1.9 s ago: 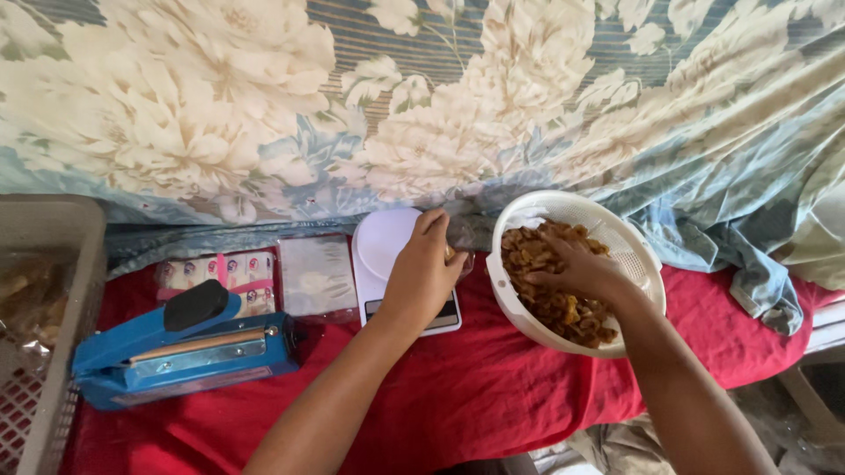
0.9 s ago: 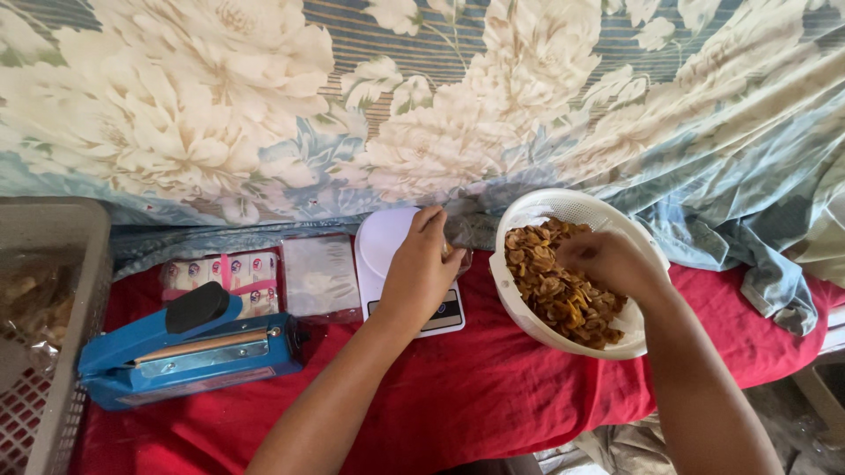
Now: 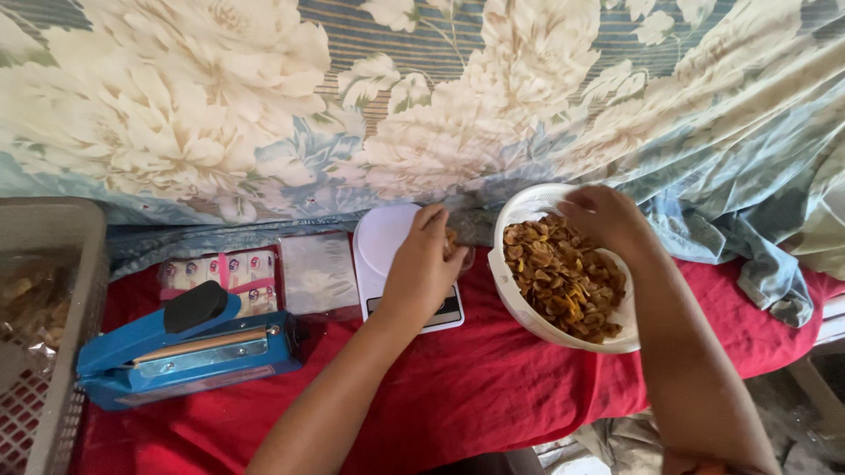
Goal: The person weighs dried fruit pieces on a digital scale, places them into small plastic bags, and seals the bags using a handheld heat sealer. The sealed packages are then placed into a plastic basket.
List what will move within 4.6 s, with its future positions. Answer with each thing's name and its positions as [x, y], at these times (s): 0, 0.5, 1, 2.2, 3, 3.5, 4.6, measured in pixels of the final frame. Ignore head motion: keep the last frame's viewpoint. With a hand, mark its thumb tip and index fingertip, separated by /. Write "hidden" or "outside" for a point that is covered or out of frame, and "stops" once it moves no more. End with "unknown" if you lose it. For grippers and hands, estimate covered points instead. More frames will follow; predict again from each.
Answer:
small clear plastic bag of dried fruit: [456, 245] [454, 241] [456, 244] [430, 247] [401, 250] stops
left hand: [462, 252]/[444, 212] [461, 248]/[441, 209] [462, 252]/[443, 213] [423, 225]/[420, 202] [383, 311]/[395, 266] [385, 302]/[402, 273] [405, 287]/[409, 264]
right hand: [558, 208]/[565, 197] [571, 252]/[561, 247] [554, 237]/[555, 236] [450, 260]/[445, 246] [457, 271]/[420, 273] [550, 283]/[541, 262] [561, 245]/[560, 233]

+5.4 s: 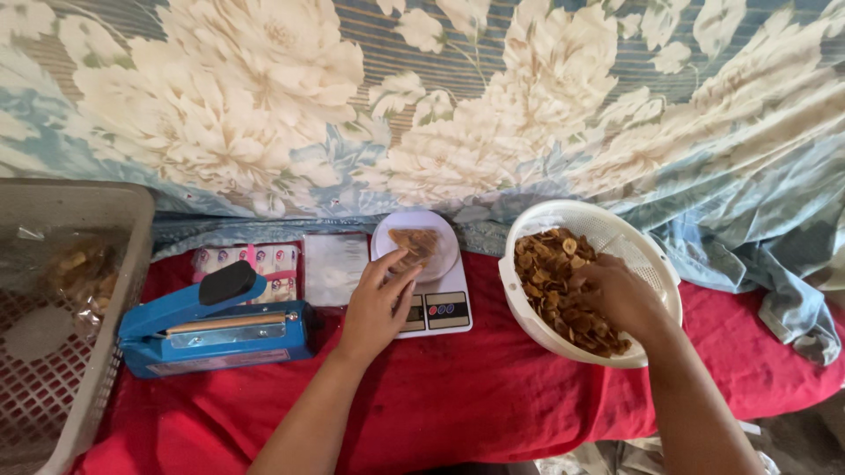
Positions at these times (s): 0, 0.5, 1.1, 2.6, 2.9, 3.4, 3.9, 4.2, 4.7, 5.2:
small clear plastic bag of dried fruit: [416, 247] [415, 245] [415, 246] [412, 252] [414, 253] [416, 250] [411, 246] [413, 251] [427, 262] [418, 238]
dried fruit slice: hidden hidden hidden [580, 276] [568, 270] [496, 275] hidden hidden hidden hidden
left hand: [411, 288]/[419, 267] [410, 290]/[419, 270] [411, 291]/[419, 272] [391, 290]/[400, 281] [391, 289]/[400, 280] [392, 287]/[402, 276] [396, 300]/[411, 283] [388, 301]/[411, 281] [387, 270]/[394, 255] [394, 257]/[400, 247]
right hand: [579, 294]/[575, 285] [546, 253]/[548, 235] [528, 256]/[535, 253] [561, 282]/[561, 273] [579, 266]/[577, 260] [512, 280]/[504, 270] [433, 277]/[428, 267] [452, 299]/[433, 274] [461, 262]/[465, 261] [465, 258]/[443, 242]

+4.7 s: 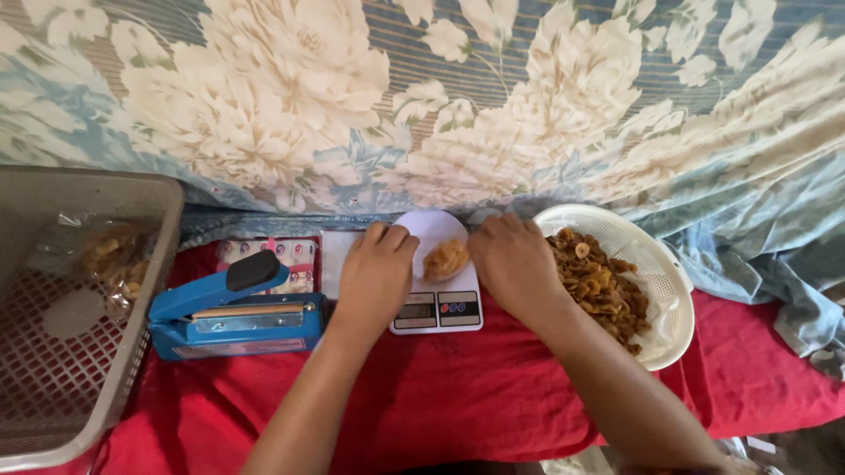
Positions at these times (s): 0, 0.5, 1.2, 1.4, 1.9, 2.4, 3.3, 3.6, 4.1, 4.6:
small clear plastic bag of dried fruit: [444, 256] [435, 234] [427, 241] [427, 241] [420, 246] [423, 246] [442, 253] [435, 246] [442, 251] [438, 253]
left hand: [406, 262]/[412, 247] [412, 250]/[418, 241] [392, 259]/[384, 227] [395, 268]/[389, 234] [388, 280]/[399, 247] [396, 299]/[423, 281] [405, 244]/[418, 231] [404, 234]/[415, 224] [411, 269]/[428, 259] [385, 253]/[400, 242]
right hand: [476, 256]/[480, 256] [479, 255]/[459, 240] [478, 281]/[472, 241] [470, 280]/[472, 239] [467, 277]/[455, 249] [470, 297]/[440, 280] [481, 245]/[482, 248] [475, 235]/[473, 238] [544, 252]/[537, 240] [565, 280]/[568, 274]

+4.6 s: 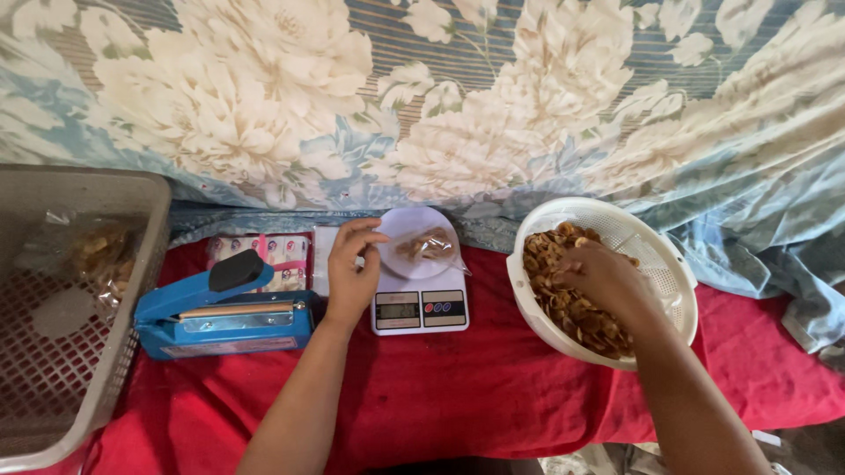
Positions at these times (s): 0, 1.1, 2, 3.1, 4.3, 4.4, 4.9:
small clear plastic bag of dried fruit: [428, 248] [432, 247] [435, 276] [416, 213] [419, 228] [419, 230] [433, 207]
left hand: [373, 249]/[388, 238] [419, 280]/[430, 262] [403, 249]/[398, 232] [380, 178]/[408, 178] [427, 193]/[419, 179] [411, 180]/[409, 171] [409, 185]/[416, 187]
right hand: [559, 275]/[562, 269] [459, 284]/[451, 257] [462, 251]/[461, 241] [451, 177]/[444, 174] [428, 212]/[421, 207] [429, 212]/[422, 211] [472, 177]/[457, 173]

